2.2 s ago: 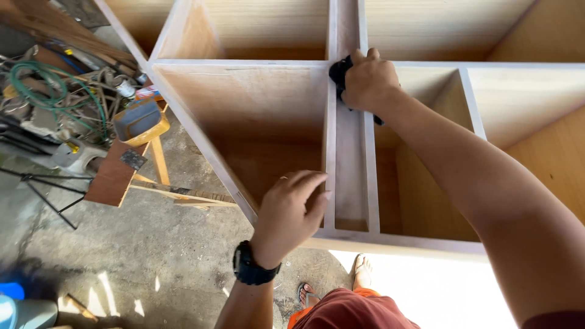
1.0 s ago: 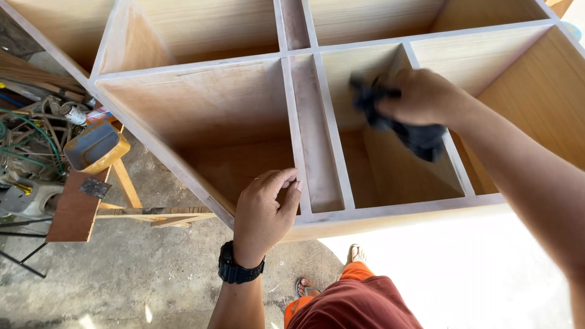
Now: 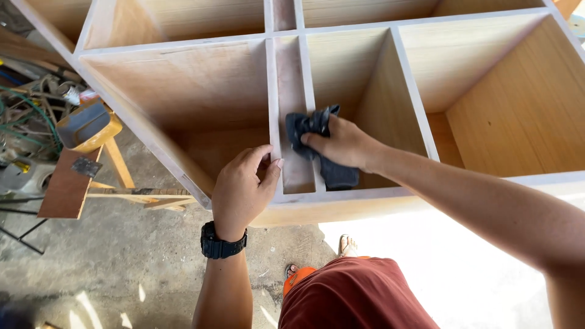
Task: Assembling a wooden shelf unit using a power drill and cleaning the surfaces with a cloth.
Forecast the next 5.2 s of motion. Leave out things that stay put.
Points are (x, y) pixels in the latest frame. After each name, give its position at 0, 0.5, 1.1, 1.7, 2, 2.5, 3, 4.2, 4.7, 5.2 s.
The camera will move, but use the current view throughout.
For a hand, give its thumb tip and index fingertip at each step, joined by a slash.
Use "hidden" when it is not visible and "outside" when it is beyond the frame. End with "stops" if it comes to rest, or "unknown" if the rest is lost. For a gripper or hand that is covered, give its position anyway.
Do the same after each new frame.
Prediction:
black cloth rag: (317, 146) (383, 187) (377, 74) (301, 37) (444, 21) (584, 2) outside (467, 184) outside (439, 158)
left hand: (279, 161)/(272, 150) (277, 171)/(270, 153) (318, 161)/(313, 148) (335, 159)/(331, 146) (337, 159)/(331, 145) (340, 160)/(335, 142) (341, 167)/(336, 149) (400, 179)/(402, 165) (455, 165)/(460, 150) (397, 165)/(400, 147)
right hand: (300, 140)/(313, 139) (374, 198)/(376, 201) (386, 85)/(381, 65) (326, 44)/(310, 37) (456, 33)/(443, 16) outside outside (481, 199)/(472, 187) outside (445, 184)/(436, 170)

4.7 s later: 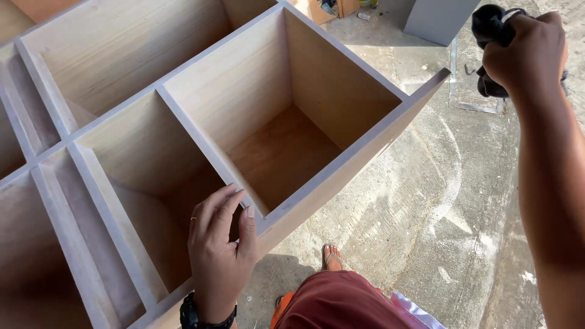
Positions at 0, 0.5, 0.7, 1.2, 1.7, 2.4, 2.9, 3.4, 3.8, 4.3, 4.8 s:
black cloth rag: (494, 44) (261, 197) (247, 180) (169, 87) (63, 140) outside (322, 42) (401, 87) (418, 186) outside outside
left hand: (245, 212)/(243, 195) (202, 240)/(192, 223) (207, 237)/(199, 220) (200, 237)/(191, 224) (201, 229)/(187, 220) (215, 222)/(197, 213) (224, 225)/(207, 215) (239, 257)/(229, 238) (235, 319)/(236, 302) outside outside
right hand: (499, 49)/(503, 47) (256, 227)/(243, 218) (240, 198)/(225, 196) (143, 79)/(140, 72) (68, 147)/(66, 149) outside (324, 46)/(319, 47) (410, 107)/(401, 96) (388, 185)/(393, 177) outside outside

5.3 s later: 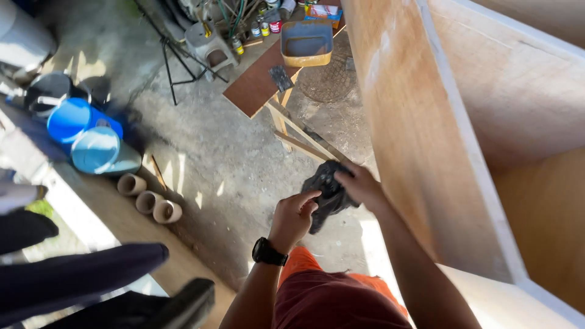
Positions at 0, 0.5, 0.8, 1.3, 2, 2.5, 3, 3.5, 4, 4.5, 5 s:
black cloth rag: (329, 190) (337, 163) (329, 156) (334, 158) stops
left hand: (313, 204)/(320, 194) (257, 178)/(258, 166) (292, 156)/(303, 155) (412, 199)/(413, 192) (443, 239)/(492, 242) (377, 205)/(404, 203) (244, 132)/(248, 131) (180, 60)/(164, 63) (176, 8)/(175, 9) outside outside
right hand: (335, 171)/(335, 165) (333, 163)/(345, 148) (320, 155)/(329, 140) (407, 192)/(410, 180) (461, 246)/(465, 212) (389, 206)/(383, 181) (274, 147)/(268, 144) (228, 72)/(226, 74) outside outside outside

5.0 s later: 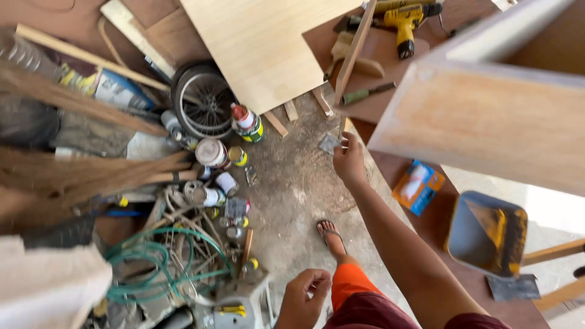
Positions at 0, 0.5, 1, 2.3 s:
green-handled chisel: (369, 92) (368, 93) (364, 109) outside
left hand: (327, 278)/(331, 276) (319, 192)/(322, 196) (318, 191)/(322, 192) outside
right hand: (340, 145)/(344, 132) (335, 105)/(346, 99) (343, 126)/(352, 113) outside

